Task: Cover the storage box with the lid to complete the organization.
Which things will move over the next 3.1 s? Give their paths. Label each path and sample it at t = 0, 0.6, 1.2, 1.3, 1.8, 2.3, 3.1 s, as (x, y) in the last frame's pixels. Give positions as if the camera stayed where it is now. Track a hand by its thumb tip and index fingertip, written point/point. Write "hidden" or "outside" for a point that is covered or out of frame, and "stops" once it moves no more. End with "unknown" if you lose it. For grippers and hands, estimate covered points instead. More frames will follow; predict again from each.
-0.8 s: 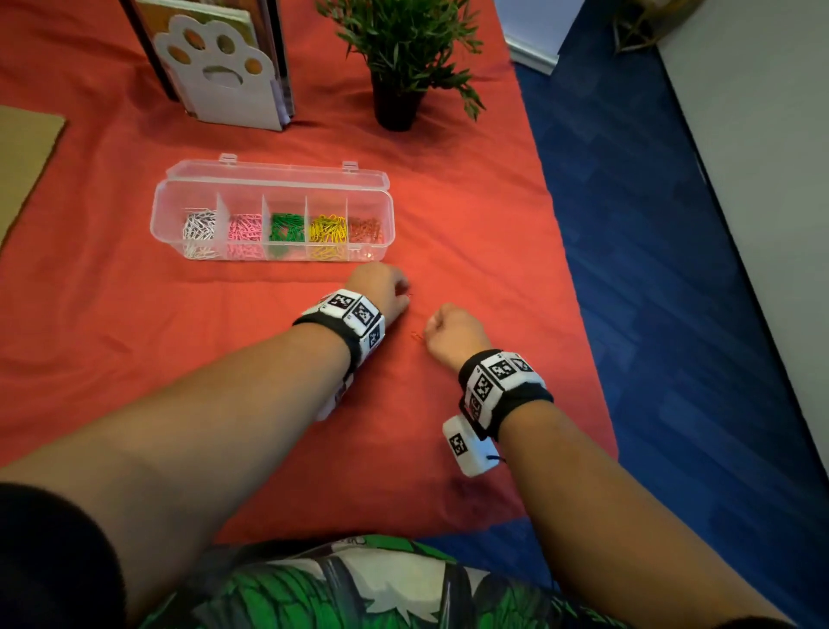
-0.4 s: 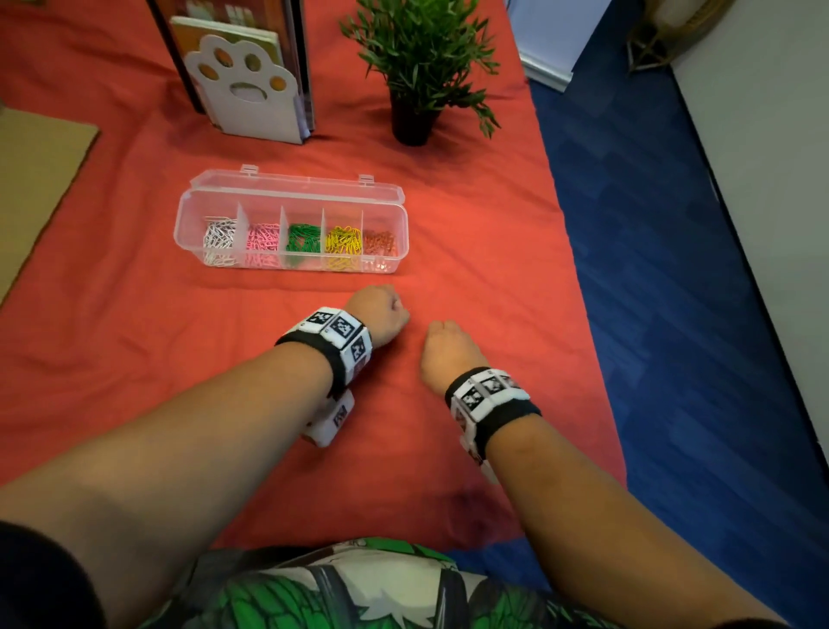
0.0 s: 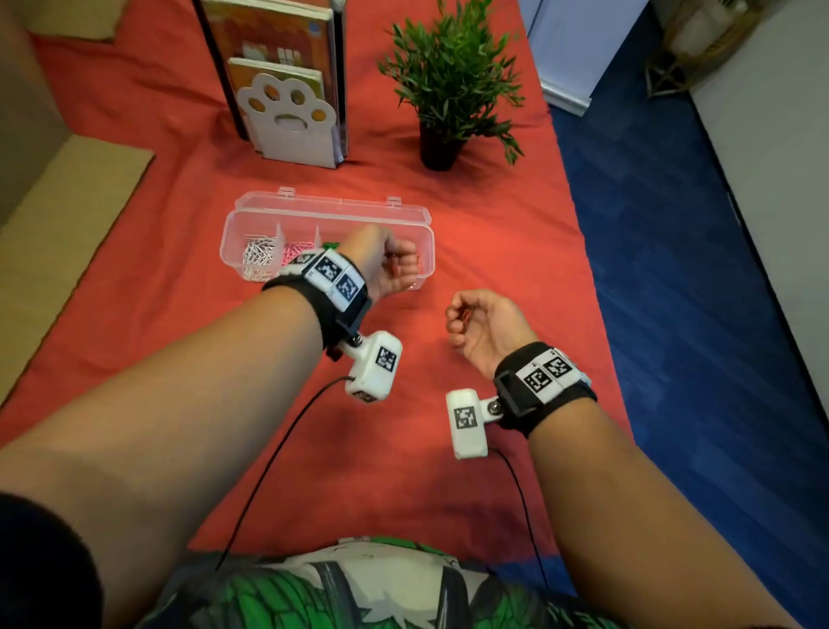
clear storage box with hinged lid: (326, 233) (326, 233) (327, 229) (328, 228) (326, 256) (331, 257) (334, 257)
left hand: (397, 255)/(412, 251) (307, 215)/(317, 198) (227, 235)/(237, 218) (232, 241)/(239, 219) (222, 242)/(236, 240) (243, 249)/(244, 243) (238, 248)/(237, 251)
right hand: (460, 300)/(456, 305) (426, 238)/(408, 231) (433, 254)/(442, 213) (428, 251)/(425, 205) (411, 239)/(406, 234) (395, 290)/(389, 247) (280, 273)/(282, 230)

